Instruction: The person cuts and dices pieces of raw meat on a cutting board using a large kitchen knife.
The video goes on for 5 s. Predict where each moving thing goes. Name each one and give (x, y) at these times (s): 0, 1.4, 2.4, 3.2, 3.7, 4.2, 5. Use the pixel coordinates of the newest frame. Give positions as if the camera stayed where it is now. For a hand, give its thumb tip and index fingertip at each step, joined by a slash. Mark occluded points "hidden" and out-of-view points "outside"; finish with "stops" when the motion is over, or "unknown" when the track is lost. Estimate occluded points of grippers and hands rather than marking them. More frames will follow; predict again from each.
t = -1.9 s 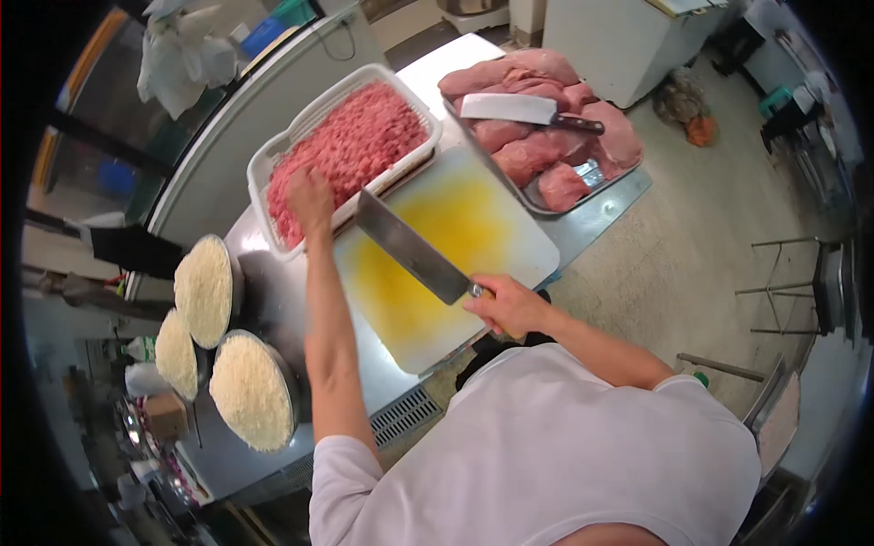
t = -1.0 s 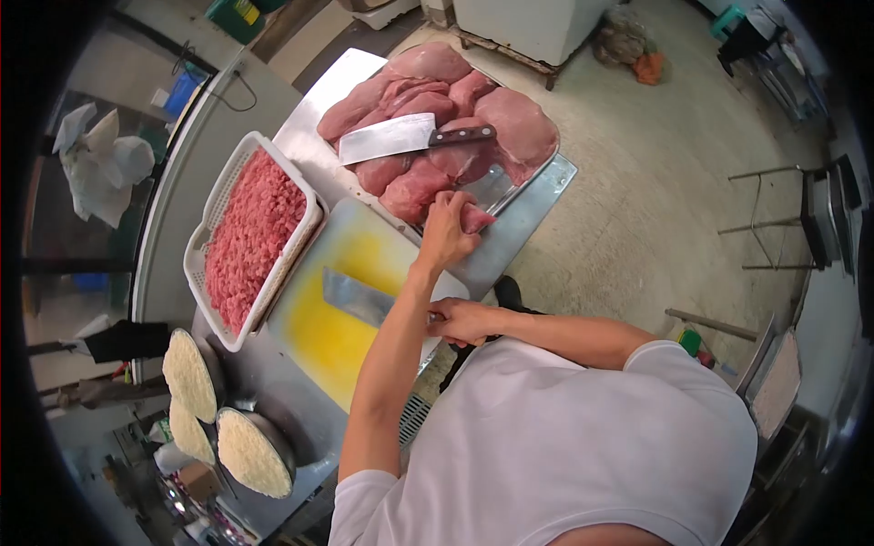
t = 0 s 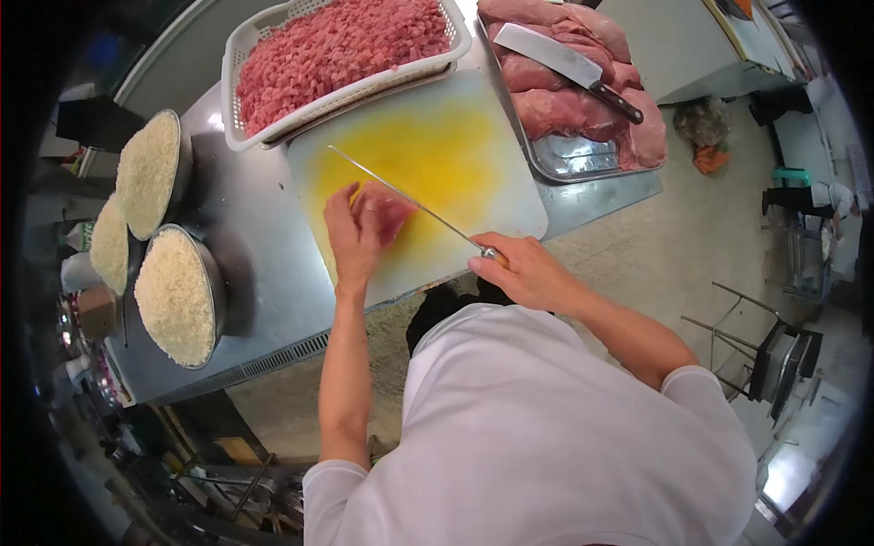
cleaver with light wooden handle: (417, 206) (393, 219) (383, 219) (379, 225) (363, 209) (366, 205) (346, 201)
chunk of raw meat: (385, 214) (368, 210) (368, 210) (368, 210) (368, 210) (378, 208) (377, 199)
left hand: (366, 201)/(354, 186) (353, 157)/(340, 164) (350, 160)/(339, 163) (344, 163)/(334, 168) (333, 152)/(321, 157) (358, 212)/(356, 207) (361, 210)/(359, 204)
right hand: (473, 263)/(475, 248) (434, 262)/(444, 248) (421, 260)/(433, 247) (421, 267)/(432, 253) (402, 245)/(411, 233) (418, 256)/(435, 248) (401, 251)/(415, 237)

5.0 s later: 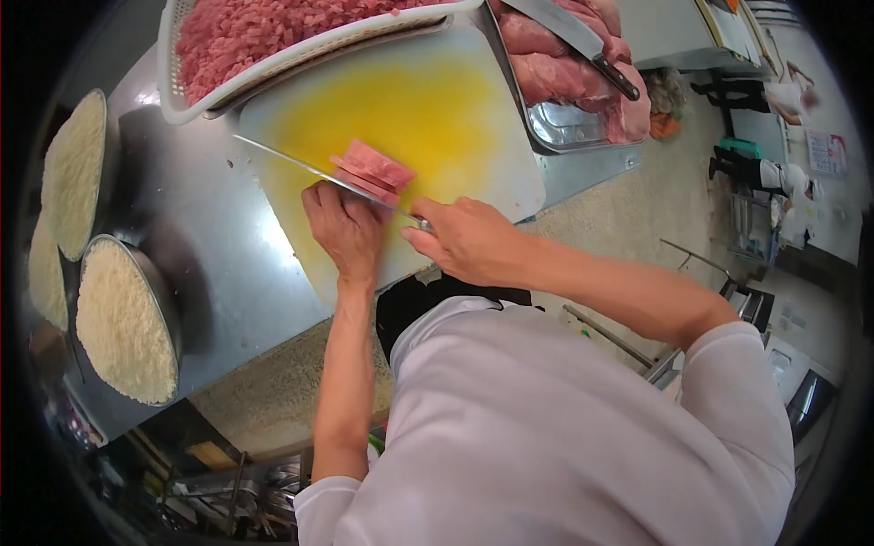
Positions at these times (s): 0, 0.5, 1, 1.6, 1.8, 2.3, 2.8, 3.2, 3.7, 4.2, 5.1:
cleaver with light wooden handle: (330, 179) (339, 171) (369, 185) (378, 188) (358, 166) (370, 163) (373, 157) (385, 183) (381, 187) (352, 187) (318, 175)
chunk of raw meat: (370, 175) (387, 172) (395, 164) (392, 168) (391, 166) (395, 164) stops
small sliced piece of raw meat: hidden hidden hidden hidden hidden hidden (324, 212) (350, 196) (371, 196) (369, 194) (360, 191)
left hand: (347, 189)/(341, 180) (350, 191)/(346, 182) (378, 180)/(352, 168) (371, 178)/(360, 172) (373, 178)/(359, 171) (377, 188)/(355, 187) (336, 222)/(338, 215) (366, 218)/(349, 199) (348, 201)/(350, 185) (349, 200)/(351, 195) (346, 205)/(346, 197)
right hand: (410, 239)/(421, 220) (412, 229)/(417, 206) (445, 256)/(460, 235) (464, 259)/(479, 246) (426, 227)/(436, 209) (426, 210)/(436, 202) (429, 218)/(443, 213) (448, 240)/(456, 236) (460, 252)/(470, 245) (431, 256)/(446, 246) (377, 229)/(394, 219)

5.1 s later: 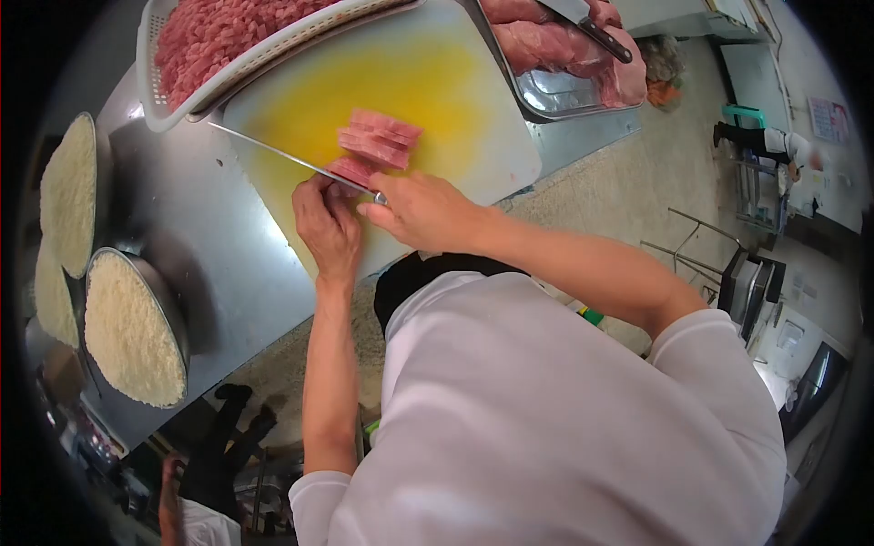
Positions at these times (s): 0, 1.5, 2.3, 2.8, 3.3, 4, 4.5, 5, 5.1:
cleaver with light wooden handle: (300, 161) (315, 170) (485, 119) (493, 118) (491, 115) (492, 107) (497, 104) (467, 113) (468, 117)
chunk of raw meat: (378, 139) (378, 139) (378, 139) (386, 133) (391, 125) (391, 125) (391, 125) (427, 128) (435, 130)
small sliced piece of raw meat: (347, 173) (349, 174) (305, 135) (303, 137) (303, 137) (295, 140) (305, 144) (288, 138) (288, 138)
oblong slices of raw meat: hidden hidden hidden hidden (352, 163) (310, 219) stops
left hand: (333, 189)/(332, 181) (332, 193)/(331, 188) (333, 130)/(283, 99) (393, 140)/(347, 113) (368, 171)/(324, 147) (323, 151)/(293, 90) (317, 149)/(318, 84) (420, 129)/(396, 129) (420, 129)/(403, 123)
right hand: (364, 209)/(382, 198) (399, 234)/(416, 221) (521, 189)/(526, 194) (533, 181)/(538, 187) (534, 177)/(535, 183) (530, 170)/(537, 184) (532, 170)/(533, 185) (523, 184)/(515, 178) (521, 181)/(513, 173)

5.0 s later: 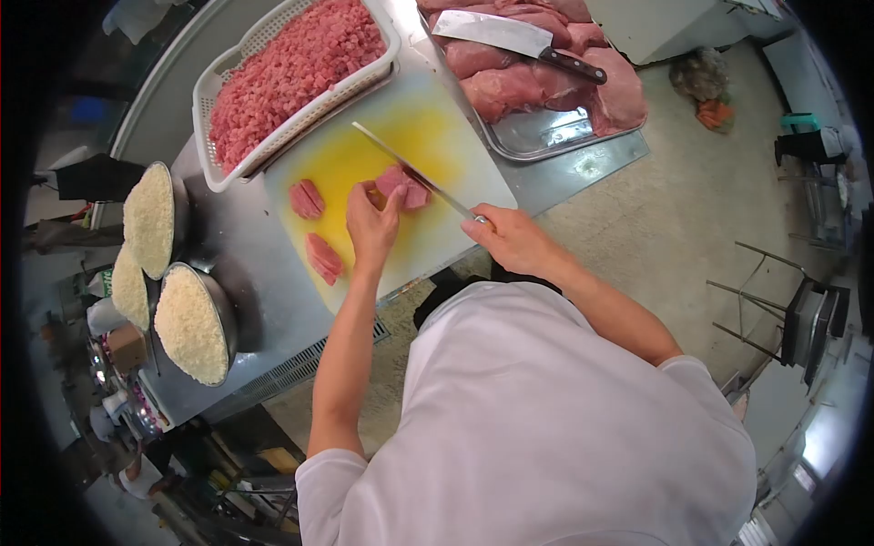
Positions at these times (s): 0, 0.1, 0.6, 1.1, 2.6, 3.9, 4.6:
cleaver with light wooden handle: (414, 173) (415, 177) (401, 184) (382, 176) (355, 175) (417, 171) (428, 162)
left hand: (392, 189)/(376, 190) (388, 190)/(375, 186) (400, 193)/(398, 175) (393, 194)/(391, 178) (386, 209)/(387, 200) (411, 191)/(388, 159) (384, 177)/(380, 162)
right hand: (466, 229)/(473, 223) (464, 227)/(469, 219) (459, 236)/(473, 228) (437, 229)/(448, 213) (401, 220)/(414, 209) (459, 229)/(475, 222) (477, 210)/(489, 211)

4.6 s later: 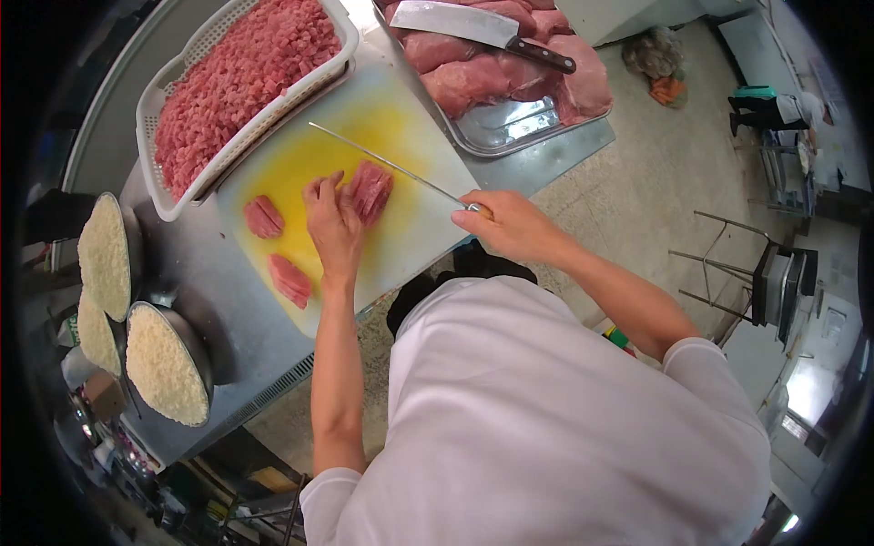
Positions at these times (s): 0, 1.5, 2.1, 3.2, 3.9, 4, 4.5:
cleaver with light wooden handle: (396, 168) (346, 173) (329, 171) (317, 187) (327, 207) (314, 197) (328, 209)
left hand: (347, 186)/(341, 171) (351, 190)/(346, 179) (348, 194)/(344, 184) (337, 199)/(337, 196) (334, 216)/(333, 207) (337, 214)/(335, 205) (341, 220)/(336, 214)
right hand: (455, 217)/(464, 215) (408, 219)/(420, 211) (387, 209)/(396, 201) (375, 224)/(395, 219) (385, 253)/(412, 250) (365, 239)/(387, 234) (388, 255)/(410, 248)

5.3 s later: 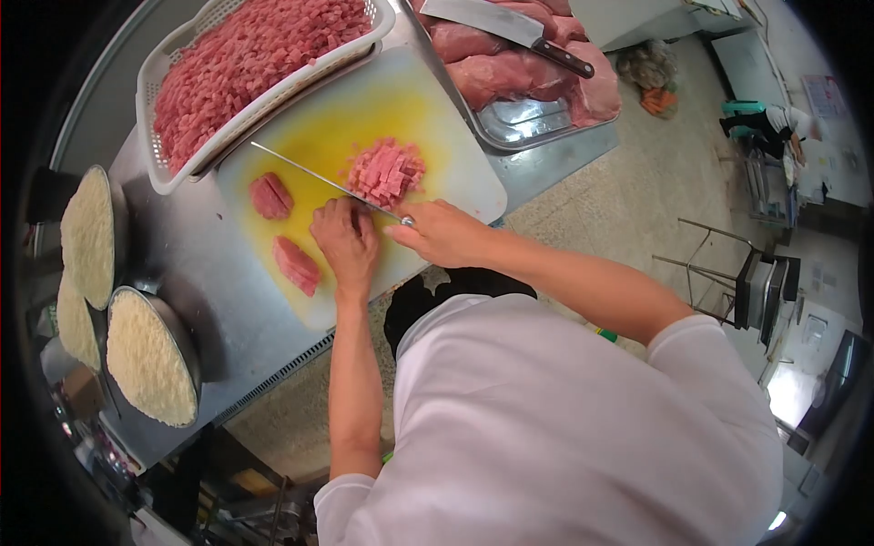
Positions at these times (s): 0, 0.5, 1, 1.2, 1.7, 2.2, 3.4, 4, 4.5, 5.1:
cleaver with light wooden handle: (332, 183) (328, 225) (483, 161) (477, 157) (403, 181) (441, 150) (430, 189) (414, 174) (411, 178) (405, 193)
chunk of raw meat: (384, 173) (411, 167) (407, 169) (407, 170) (349, 137) hidden hidden hidden hidden hidden
oblong slices of raw meat: (295, 265) (295, 265) (295, 265) (295, 265) (295, 265) (295, 265) (295, 265) (300, 268) (374, 188) (380, 189)
left hand: (360, 216)/(359, 208) (420, 173)/(396, 133) (412, 164)/(384, 131) (446, 197)/(412, 142) (367, 130)/(337, 109) (265, 101)/(264, 100) (386, 123)/(338, 109) (289, 250)/(260, 260) (373, 188)/(339, 178) (370, 194)/(368, 174)
right hand: (386, 231)/(398, 224) (445, 259)/(447, 243) (535, 245)/(536, 229) (518, 212)/(506, 211) (427, 224)/(419, 238) (477, 218)/(470, 216) (452, 235)/(446, 229) (466, 239)/(467, 232) (467, 239)/(464, 223) (474, 253)/(478, 246)

